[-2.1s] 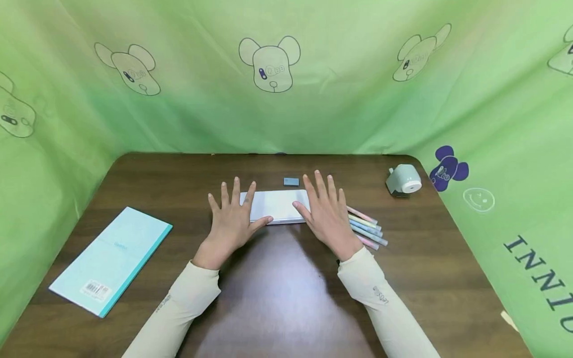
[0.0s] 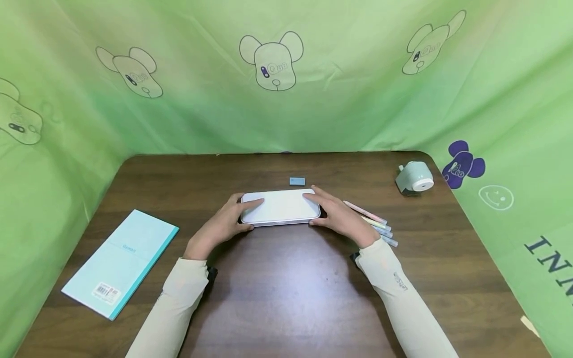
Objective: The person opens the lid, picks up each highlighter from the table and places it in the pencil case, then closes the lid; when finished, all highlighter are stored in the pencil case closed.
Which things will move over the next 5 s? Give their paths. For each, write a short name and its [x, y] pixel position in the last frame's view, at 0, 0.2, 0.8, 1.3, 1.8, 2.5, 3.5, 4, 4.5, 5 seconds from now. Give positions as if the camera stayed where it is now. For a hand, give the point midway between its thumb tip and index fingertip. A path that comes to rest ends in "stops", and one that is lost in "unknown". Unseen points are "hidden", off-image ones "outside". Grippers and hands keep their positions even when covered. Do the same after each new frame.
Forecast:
left hand: [260, 214] [260, 213] [260, 214] [261, 213] [255, 210] [250, 201] stops
right hand: [311, 209] [311, 209] [311, 207] [312, 207] [312, 192] [320, 177] [396, 208] [390, 218] stops

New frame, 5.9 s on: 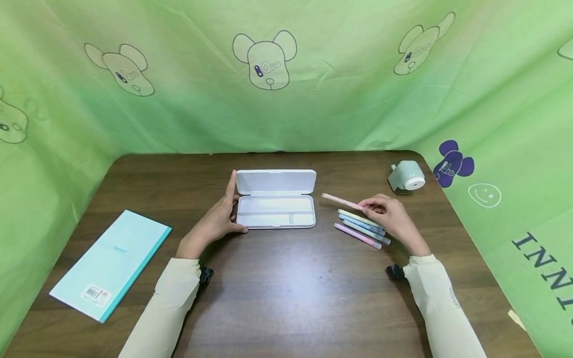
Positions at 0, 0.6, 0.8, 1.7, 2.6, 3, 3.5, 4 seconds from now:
peach-pink highlighter: [344, 202] [296, 202] [278, 203] [262, 206] stops
right hand: [368, 210] [320, 205] [303, 204] [285, 206] [313, 203] [366, 211] [389, 223] [388, 225]

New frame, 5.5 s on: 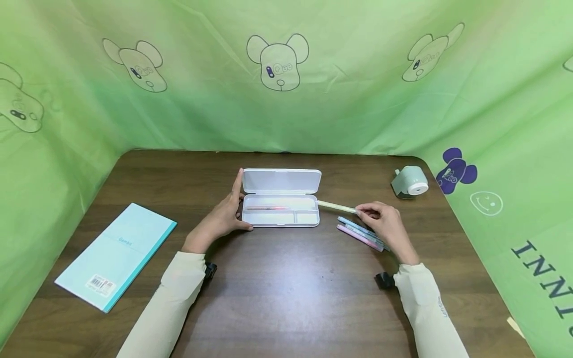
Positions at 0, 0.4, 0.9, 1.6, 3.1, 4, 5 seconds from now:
pale yellow highlighter: [338, 207] [315, 203] [288, 201] [268, 200] stops
right hand: [363, 212] [342, 208] [313, 202] [292, 201] [357, 212] [388, 236] [385, 236]

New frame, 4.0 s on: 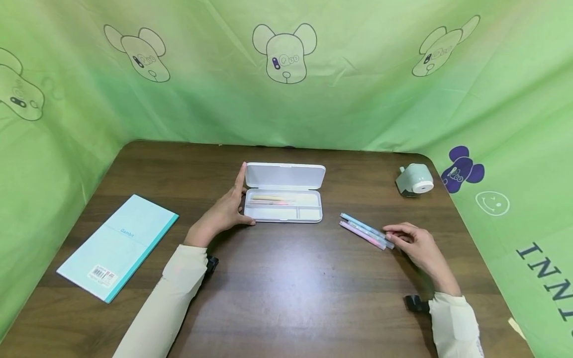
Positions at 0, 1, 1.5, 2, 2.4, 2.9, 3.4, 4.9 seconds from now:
light blue highlighter: [364, 226] [363, 225] [363, 225] [358, 217] [340, 204] [315, 197] [287, 195] [274, 199]
right hand: [392, 234] [388, 235] [388, 233] [385, 224] [367, 210] [341, 202] [314, 198] [382, 224]

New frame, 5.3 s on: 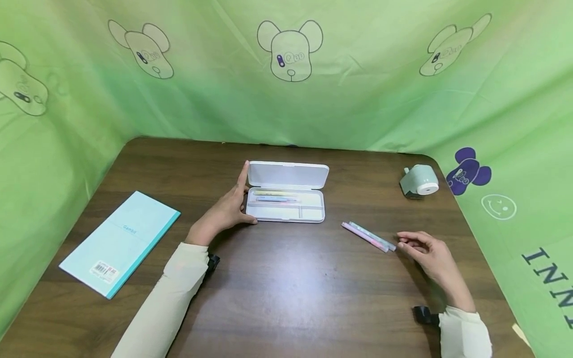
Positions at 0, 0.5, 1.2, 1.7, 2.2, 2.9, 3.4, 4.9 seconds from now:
gray-green highlighter: [372, 235] [372, 236] [371, 230] [334, 205] [289, 198] [279, 196] stops
right hand: [405, 242] [398, 247] [398, 240] [359, 212] [315, 203] [302, 197] [332, 204] [389, 248]

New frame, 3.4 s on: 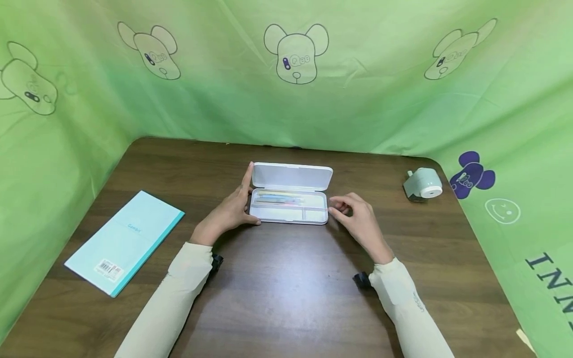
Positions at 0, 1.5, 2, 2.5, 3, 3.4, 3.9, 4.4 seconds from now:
lilac-pink highlighter: hidden [367, 239] [356, 219] [321, 204] [285, 198] [280, 202] [280, 202] hidden
left hand: [259, 192] [259, 192] [259, 192] [259, 192] [259, 193] [259, 192] [259, 196] [270, 199]
right hand: [335, 206] [392, 251] [380, 230] [343, 210] [304, 200] [322, 195] [338, 182] [327, 198]

